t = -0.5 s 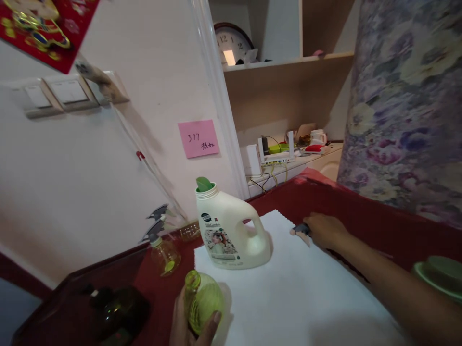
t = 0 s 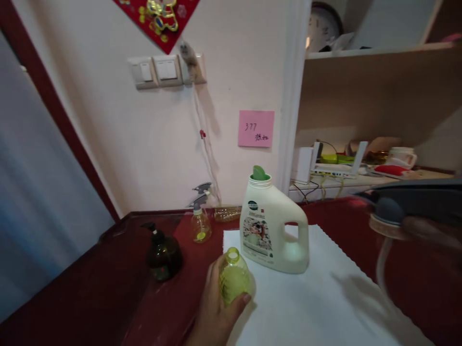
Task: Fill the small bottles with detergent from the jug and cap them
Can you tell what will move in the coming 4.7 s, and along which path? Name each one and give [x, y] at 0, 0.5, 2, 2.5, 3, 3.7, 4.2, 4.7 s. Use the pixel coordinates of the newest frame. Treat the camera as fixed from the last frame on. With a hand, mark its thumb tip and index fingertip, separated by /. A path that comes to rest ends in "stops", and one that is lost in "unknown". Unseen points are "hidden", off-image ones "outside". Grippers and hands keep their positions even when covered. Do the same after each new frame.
grey and pink trigger spray head: hidden hidden [243, 252] [242, 253] [240, 253] [224, 245] [223, 244] [222, 242]
left hand: [243, 290]/[227, 256] [246, 297]/[230, 257] [248, 301]/[232, 258] [249, 303]/[232, 259] [248, 302]/[232, 259] [251, 306]/[232, 262] [249, 303]/[232, 261] [247, 297]/[230, 259]

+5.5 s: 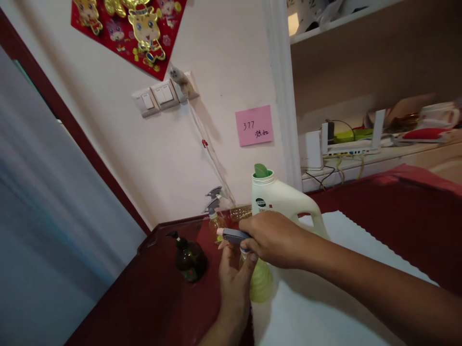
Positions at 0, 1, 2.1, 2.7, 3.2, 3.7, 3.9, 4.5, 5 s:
left hand: [254, 249]/[243, 238] [252, 249]/[251, 242] [255, 246]/[247, 241] [255, 247]/[247, 241] [254, 249]/[249, 246] [255, 251]/[250, 244] [253, 249]/[248, 242] [249, 248]/[252, 246] [249, 249]/[249, 243]

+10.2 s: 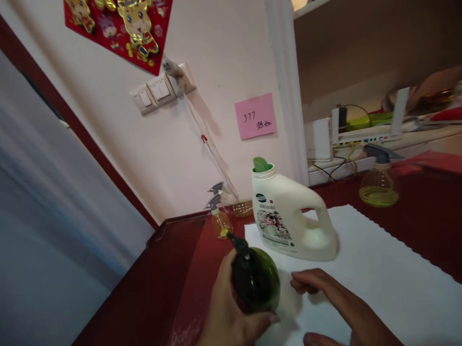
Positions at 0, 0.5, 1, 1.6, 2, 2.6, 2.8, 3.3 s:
dark green round bottle: [256, 282] [278, 296] [283, 300] [274, 289] [272, 288] [263, 278] [263, 278] [267, 277]
black pump head with tube: [239, 247] [320, 293] [327, 301] [403, 263] [395, 249] [391, 241] [392, 242] hidden
left hand: [277, 309]/[247, 251] [287, 309]/[271, 267] [287, 310]/[271, 267] [277, 307]/[261, 260] [274, 304]/[256, 258] [274, 296]/[244, 251] [275, 296]/[244, 250] [279, 302]/[251, 252]
right hand: [305, 331]/[291, 278] [308, 309]/[301, 285] [310, 308]/[303, 284] [372, 273]/[374, 232] unknown

